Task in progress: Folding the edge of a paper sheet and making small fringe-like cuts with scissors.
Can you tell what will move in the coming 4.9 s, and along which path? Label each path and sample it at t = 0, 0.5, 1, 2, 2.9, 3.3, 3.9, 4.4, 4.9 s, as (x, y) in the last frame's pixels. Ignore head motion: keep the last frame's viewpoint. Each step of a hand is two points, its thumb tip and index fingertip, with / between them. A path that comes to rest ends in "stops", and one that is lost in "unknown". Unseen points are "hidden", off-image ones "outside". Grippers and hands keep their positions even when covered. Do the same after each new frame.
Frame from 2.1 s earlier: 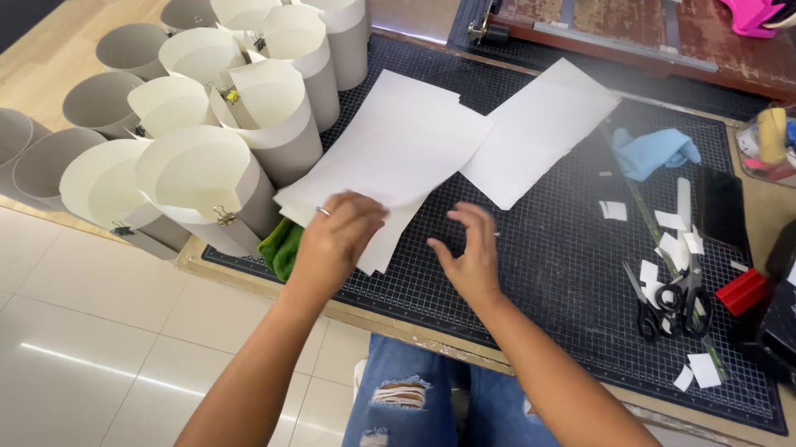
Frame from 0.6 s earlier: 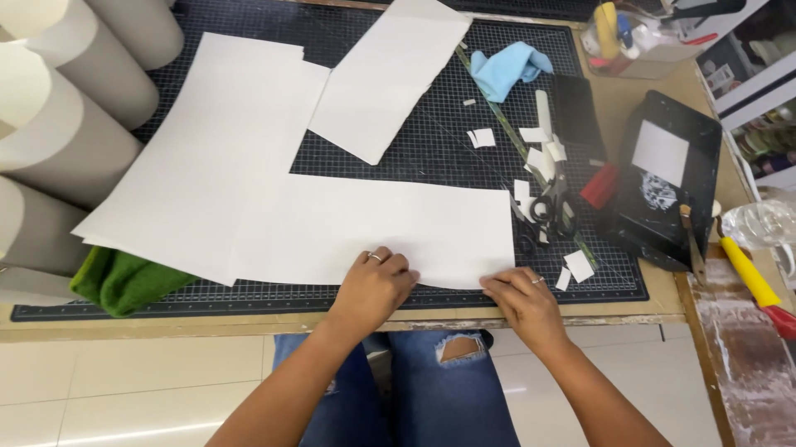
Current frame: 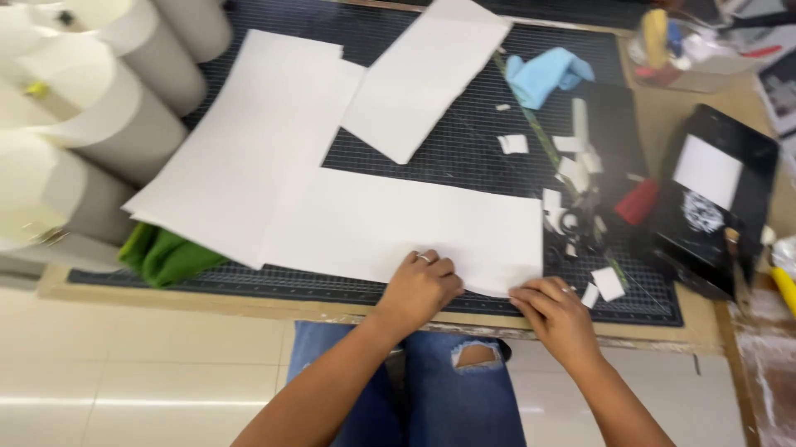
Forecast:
long white paper sheet: (413, 232) (412, 230) (413, 233) (407, 230) (402, 227) stops
right hand: (515, 299)/(512, 294) (514, 304)/(509, 291) (512, 300)/(508, 290) (537, 291)/(535, 289) (540, 286)/(538, 287) (540, 284)/(540, 287) (537, 288)/(541, 288) stops

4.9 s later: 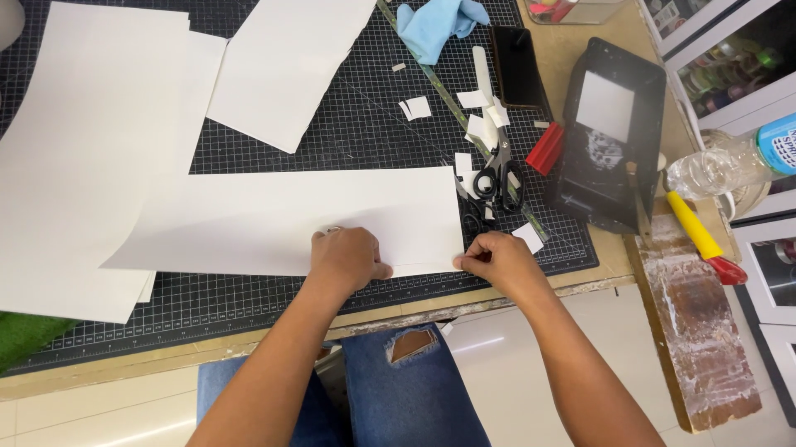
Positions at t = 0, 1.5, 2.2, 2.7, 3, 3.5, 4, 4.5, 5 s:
left hand: (383, 271)/(374, 270) (372, 275)/(365, 274) (350, 276)/(341, 280) (343, 272)/(328, 280) (346, 270)/(322, 280) (341, 271)/(326, 279) (344, 270)/(327, 277) (346, 271)/(323, 280) (322, 280)/(310, 280)
right hand: (458, 265)/(467, 263) (427, 301)/(430, 270) (408, 318)/(413, 271) (407, 317)/(416, 271) (408, 315)/(418, 271) (405, 313)/(419, 270) (329, 329)/(354, 274) (401, 319)/(435, 267) (326, 332)/(352, 277)

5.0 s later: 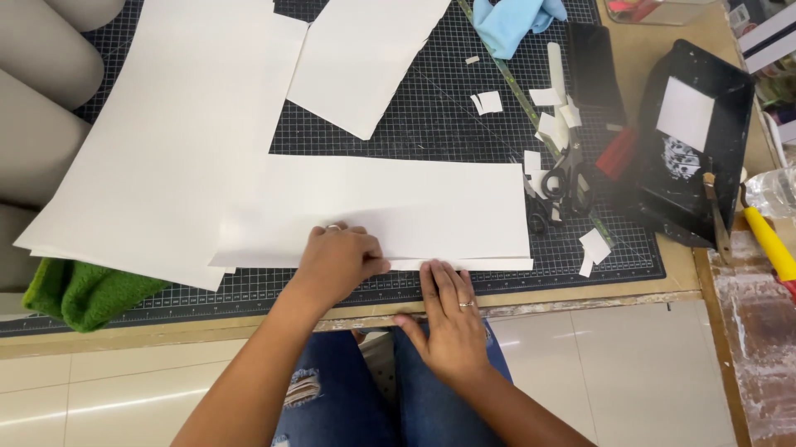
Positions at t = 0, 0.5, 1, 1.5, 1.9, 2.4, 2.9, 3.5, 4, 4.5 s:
long white paper sheet: (379, 212) (383, 211) (382, 209) (384, 210) (388, 214) (400, 224) (412, 206) stops
left hand: (388, 266)/(375, 265) (379, 260)/(361, 258) (377, 260)/(361, 260) (378, 261)/(360, 263) (384, 263)/(371, 258) (391, 275)/(377, 274) (432, 247)/(416, 244) (389, 265)/(381, 265) (384, 263)/(373, 263) (382, 264)/(374, 265)
right hand: (395, 316)/(424, 265) (396, 315)/(422, 266) (348, 321)/(378, 268) (473, 308)/(507, 261) (479, 275)/(519, 231) (528, 235)/(588, 210) (456, 251)/(454, 243) (463, 255)/(449, 245) stops

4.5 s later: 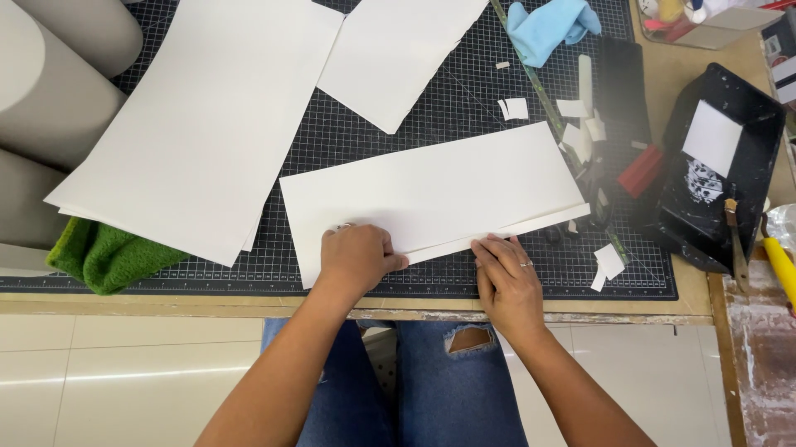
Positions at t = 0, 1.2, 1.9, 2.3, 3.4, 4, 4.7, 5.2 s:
left hand: (395, 258)/(387, 258) (388, 252)/(382, 250) (384, 259)/(379, 254) (365, 270)/(360, 272) (357, 269)/(346, 268) (339, 280)/(326, 278) (324, 273)/(311, 274) (323, 276)/(312, 278)
right hand: (478, 259)/(470, 244) (451, 273)/(453, 251) (460, 264)/(469, 244) (408, 288)/(414, 257) (379, 302)/(391, 266) (434, 283)/(453, 250) stops

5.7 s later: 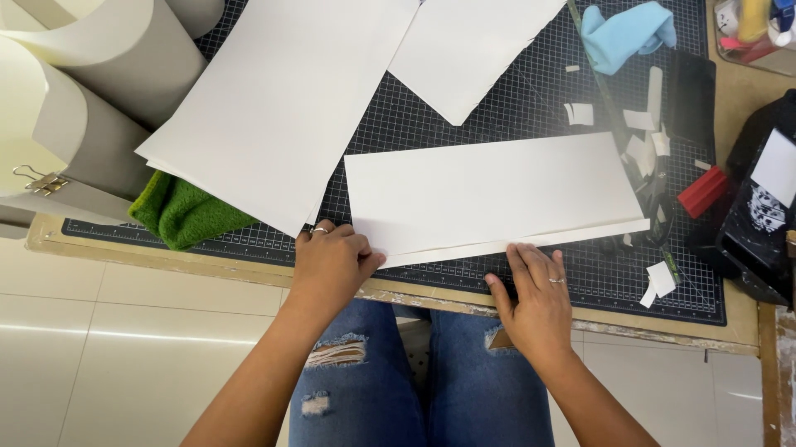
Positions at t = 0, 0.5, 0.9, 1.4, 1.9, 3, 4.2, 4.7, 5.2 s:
left hand: (376, 259)/(365, 255) (376, 257)/(366, 255) (383, 254)/(363, 258) (381, 254)/(363, 257) (377, 260)/(357, 266) (371, 260)/(354, 269) (393, 298)/(379, 261) (426, 302)/(420, 258) (393, 307)/(377, 265)
right hand: (486, 278)/(509, 249) (453, 287)/(450, 261) (418, 296)/(433, 257) (387, 303)/(401, 263) (398, 305)/(414, 259) (398, 306)/(419, 258) (404, 311)/(423, 262) (444, 301)/(470, 251) (461, 295)/(483, 250)

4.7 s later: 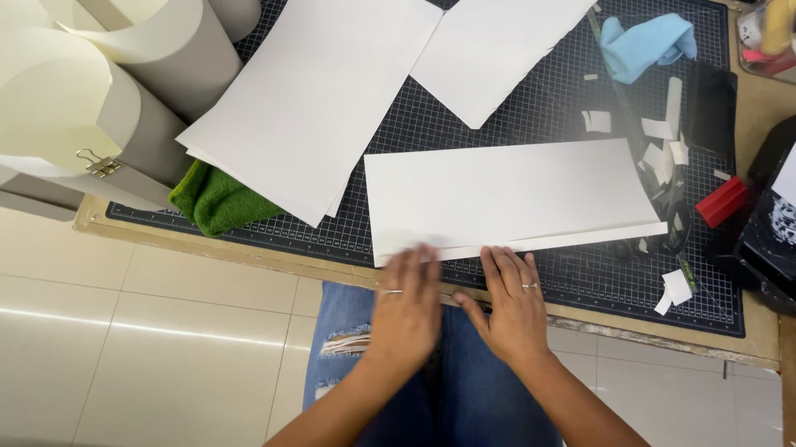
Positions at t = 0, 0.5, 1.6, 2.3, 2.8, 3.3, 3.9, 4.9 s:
long white paper sheet: (510, 201) (508, 200) (509, 203) (512, 200) (509, 201) (515, 198) (460, 214) (450, 216)
left hand: (440, 296)/(435, 253) (408, 300)/(393, 258) (474, 296)/(469, 257) (424, 293)/(406, 256) (417, 296)/(402, 257) (436, 264)/(421, 243) (366, 267)/(363, 257) (458, 318)/(438, 263)
right hand: (457, 296)/(484, 249) (474, 291)/(497, 248) (481, 280)/(484, 251) (498, 279)/(503, 248) (545, 272)/(558, 244) (579, 261)/(601, 240) (489, 292)/(503, 258) (566, 271)/(593, 240)

